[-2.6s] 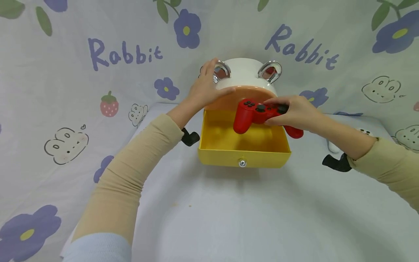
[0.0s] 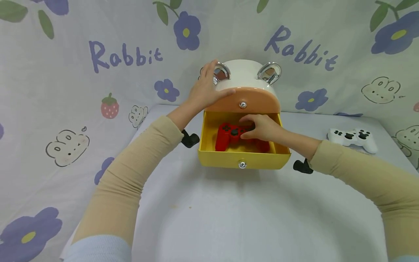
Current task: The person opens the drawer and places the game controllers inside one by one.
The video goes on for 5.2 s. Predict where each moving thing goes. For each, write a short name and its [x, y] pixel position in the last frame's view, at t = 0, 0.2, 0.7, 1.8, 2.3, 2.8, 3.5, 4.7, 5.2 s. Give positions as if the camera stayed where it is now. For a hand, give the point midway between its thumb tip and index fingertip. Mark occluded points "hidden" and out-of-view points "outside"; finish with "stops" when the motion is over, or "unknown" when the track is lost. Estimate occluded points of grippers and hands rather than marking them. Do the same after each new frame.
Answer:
yellow drawer: [244, 148] [244, 148] [244, 148] [244, 148] [244, 148] [243, 147] [239, 132] [240, 121] [240, 121]
right hand: [234, 130] [238, 126] [246, 139] [234, 167] [235, 167] [235, 164] [229, 141] [232, 124] [230, 124]

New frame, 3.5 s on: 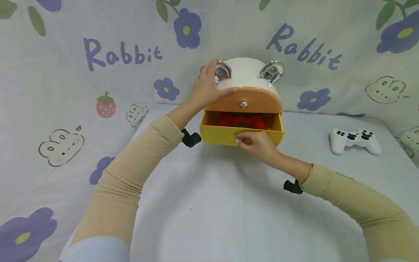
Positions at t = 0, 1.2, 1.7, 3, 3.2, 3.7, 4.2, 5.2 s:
yellow drawer: [241, 132] [241, 121] [241, 122] [242, 122] [242, 122] [242, 122] [242, 122] hidden
orange drawer: [244, 100] [244, 100] [244, 100] [244, 101] [244, 101] [243, 102] [244, 109] [246, 124]
right hand: [230, 142] [233, 124] [231, 124] [234, 107] [233, 107] [233, 108] [234, 117] [237, 145]

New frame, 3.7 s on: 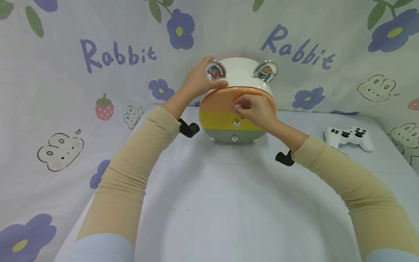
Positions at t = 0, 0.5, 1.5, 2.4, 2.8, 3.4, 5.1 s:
orange drawer: [238, 101] [239, 108] [240, 124] [240, 127] stops
right hand: [227, 107] [228, 117] [231, 144] [233, 150] [249, 143] [302, 112] [337, 137]

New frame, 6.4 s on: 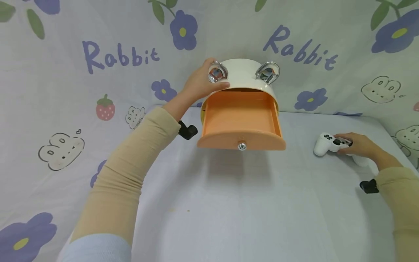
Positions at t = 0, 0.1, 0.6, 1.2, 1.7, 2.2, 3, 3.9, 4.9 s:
white game controller: [342, 146] [342, 145] [344, 128] [339, 106] [329, 92] [305, 87] [262, 95] [241, 111] [240, 109]
right hand: [331, 145] [332, 144] [334, 129] [326, 106] [314, 93] [290, 90] [251, 97] [230, 112] [230, 109]

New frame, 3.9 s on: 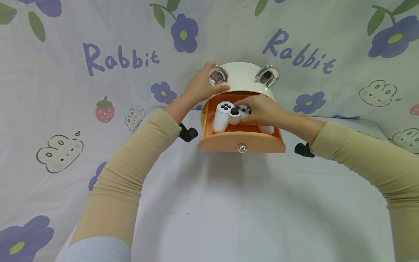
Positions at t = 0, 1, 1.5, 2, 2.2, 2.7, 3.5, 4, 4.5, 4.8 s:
orange drawer: [242, 133] [242, 133] [242, 133] [242, 133] [242, 133] [241, 133] [240, 128] [239, 121] [240, 109] [240, 107]
right hand: [230, 114] [230, 111] [239, 100] [249, 111] [245, 131] [234, 154] [230, 142] [231, 130] [230, 115] [229, 112]

